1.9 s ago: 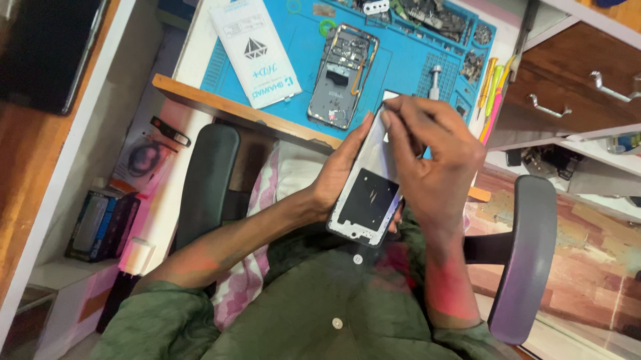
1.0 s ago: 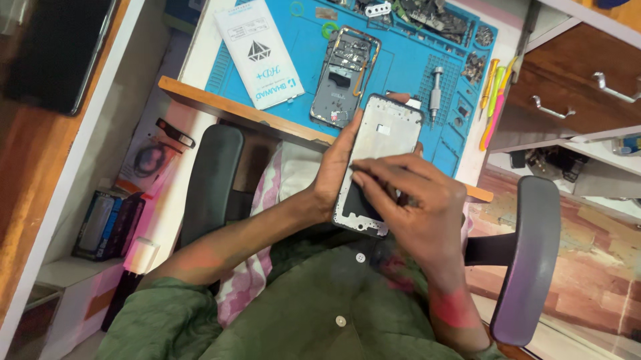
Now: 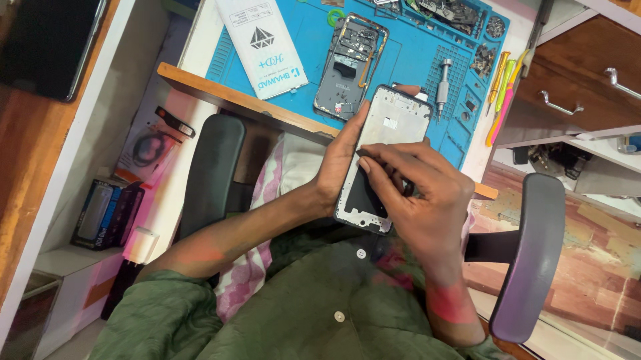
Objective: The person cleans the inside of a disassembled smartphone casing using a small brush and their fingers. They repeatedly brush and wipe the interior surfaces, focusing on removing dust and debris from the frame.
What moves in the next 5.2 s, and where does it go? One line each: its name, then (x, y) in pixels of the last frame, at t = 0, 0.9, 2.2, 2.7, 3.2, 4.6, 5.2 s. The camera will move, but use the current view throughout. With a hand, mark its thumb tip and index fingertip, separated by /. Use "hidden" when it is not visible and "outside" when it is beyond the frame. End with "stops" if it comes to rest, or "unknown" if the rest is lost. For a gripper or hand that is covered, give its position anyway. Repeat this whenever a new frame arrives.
silver phone frame with black patch: (384, 159) (372, 146) (377, 166) (376, 160) (382, 173) stops
small black scraper blade: (361, 153) (346, 178) (392, 94) (367, 128) (400, 99) stops
left hand: (366, 100)/(411, 99) (346, 91)/(392, 80) (363, 106)/(419, 142) (353, 103)/(401, 109) (372, 116)/(417, 124) (376, 119)/(414, 129) (374, 119)/(412, 133)
right hand: (368, 161)/(372, 145) (353, 186)/(355, 171) (396, 106)/(402, 85) (378, 133)/(381, 121) (401, 109)/(415, 92) (404, 112)/(415, 96) (403, 114)/(414, 95)

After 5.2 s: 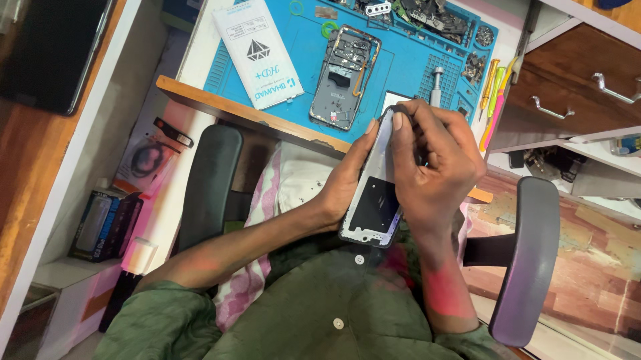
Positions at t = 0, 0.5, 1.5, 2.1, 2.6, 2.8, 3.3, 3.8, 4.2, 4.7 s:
silver phone frame with black patch: (381, 178) (379, 176) (378, 176) (367, 151) (368, 146) (367, 148) (368, 149) (362, 145) (372, 162) (387, 151)
small black scraper blade: (396, 108) (392, 108) (391, 109) (363, 144) (341, 170) (340, 170) (342, 172) (380, 152) (410, 137) (446, 119)
left hand: (369, 124)/(407, 137) (368, 122)/(406, 137) (371, 119)/(408, 136) (346, 97)/(392, 89) (348, 91)/(394, 89) (346, 93)/(394, 87) (346, 95)/(391, 91) (339, 89)/(381, 83) (370, 101)/(411, 114) (387, 137)/(416, 100)
right hand: (397, 119)/(407, 101) (395, 117)/(403, 99) (397, 121)/(403, 105) (346, 197)/(347, 184) (349, 180)/(348, 163) (347, 180)/(346, 163) (349, 182)/(348, 163) (342, 194)/(339, 180) (370, 193)/(356, 178) (443, 129)/(445, 116)

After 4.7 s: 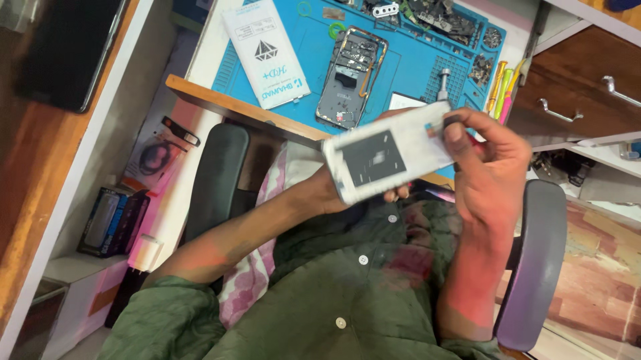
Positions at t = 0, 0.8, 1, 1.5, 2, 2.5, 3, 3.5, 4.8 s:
silver phone frame with black patch: (391, 152) (409, 138) (418, 146) (418, 148) (420, 148) (419, 148) (423, 152) (430, 161) (417, 140)
small black scraper blade: (451, 121) (396, 120) (379, 119) (380, 120) (375, 120) (377, 122) (379, 125) hidden hidden
left hand: (392, 138)/(421, 102) (409, 175)/(389, 107) (412, 181)/(395, 115) (410, 182)/(400, 116) (411, 180)/(400, 119) (404, 179)/(401, 113) (407, 184)/(405, 119) (411, 193)/(409, 128) (405, 177)/(406, 90)
right hand: (447, 132)/(449, 118) (427, 123)/(436, 108) (383, 131)/(396, 108) (382, 132)/(391, 114) (378, 133)/(388, 116) (379, 139)/(376, 119) (386, 134)/(393, 115) (390, 141)/(394, 124) (505, 112)/(517, 108)

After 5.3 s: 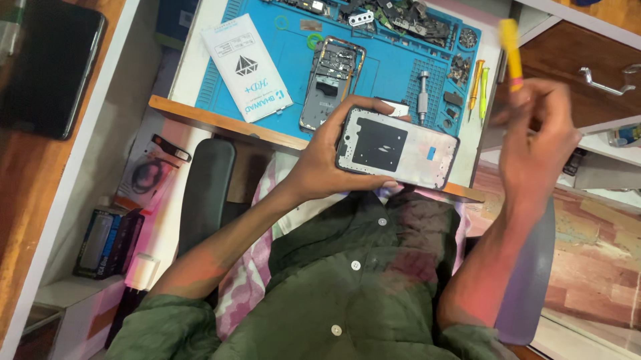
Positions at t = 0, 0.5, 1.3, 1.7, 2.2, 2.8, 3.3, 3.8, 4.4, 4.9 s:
silver phone frame with black patch: (397, 149) (393, 142) (394, 162) (395, 158) (392, 141) (378, 128) (364, 120) (363, 115) stops
yellow and pink toothbrush: (516, 80) (414, 136) (403, 142) (419, 145) (477, 145) (440, 144) (417, 164) (465, 153) (467, 142) (456, 128)
left hand: (390, 187)/(387, 113) (387, 177)/(376, 104) (393, 198)/(395, 123) (393, 195)/(392, 124) (384, 180)/(377, 107) (379, 168)/(356, 97) (374, 154)/(342, 91) (374, 152)/(339, 95) (371, 155)/(336, 99) (374, 156)/(334, 97)
right hand: (521, 105)/(521, 103) (424, 153)/(425, 133) (428, 154)/(421, 137) (451, 170)/(438, 150) (483, 161)/(497, 145) (448, 162)/(471, 135) (432, 173)/(428, 155) (467, 158)/(479, 140) (471, 152)/(490, 137) (457, 136)/(468, 133)

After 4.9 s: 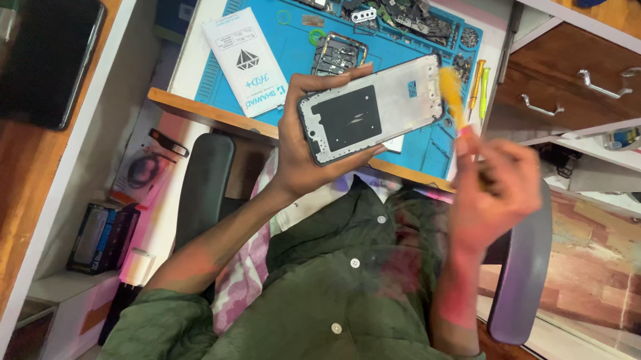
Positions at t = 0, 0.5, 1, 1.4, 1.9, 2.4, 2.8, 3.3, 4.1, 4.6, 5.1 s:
silver phone frame with black patch: (372, 109) (373, 112) (355, 98) (369, 112) (357, 105) (361, 105) (355, 99) (355, 102) (372, 116) (388, 137) (373, 124)
yellow and pink toothbrush: (462, 125) (465, 117) (427, 148) (450, 114) (427, 154) (438, 152) (389, 179) (436, 151) (358, 180) (375, 151) (448, 131)
left hand: (378, 152)/(339, 91) (378, 155)/(343, 96) (366, 140)/(324, 89) (373, 154)/(341, 95) (367, 145)/(330, 88) (367, 146)/(336, 94) (356, 148)/(326, 91) (364, 147)/(329, 89) (378, 155)/(347, 96) (381, 172)/(365, 112) (378, 164)/(353, 96)
right hand: (461, 134)/(473, 131) (461, 132)/(478, 122) (436, 158)/(442, 153) (449, 129)/(462, 119) (438, 162)/(444, 161) (443, 167)/(449, 166) (396, 191)/(400, 182) (441, 163)/(449, 151) (370, 184)/(372, 169) (384, 160)/(392, 145) (448, 142)/(464, 133)

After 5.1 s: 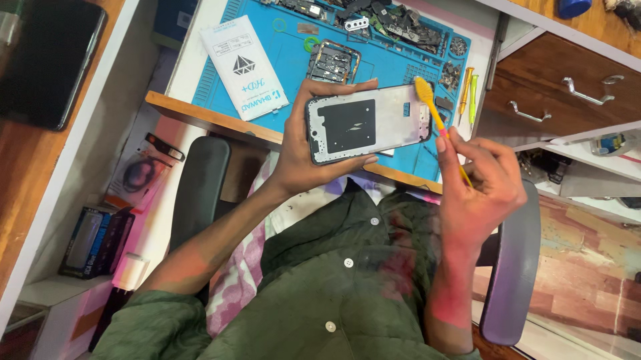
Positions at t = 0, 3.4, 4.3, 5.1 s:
silver phone frame with black patch: (369, 123) (361, 111) (363, 115) (371, 120)
yellow and pink toothbrush: (442, 130) hidden (345, 124) (353, 130)
left hand: (373, 162)/(348, 95) (365, 153)/(323, 60) (362, 155)/(337, 73) (368, 157)/(348, 80)

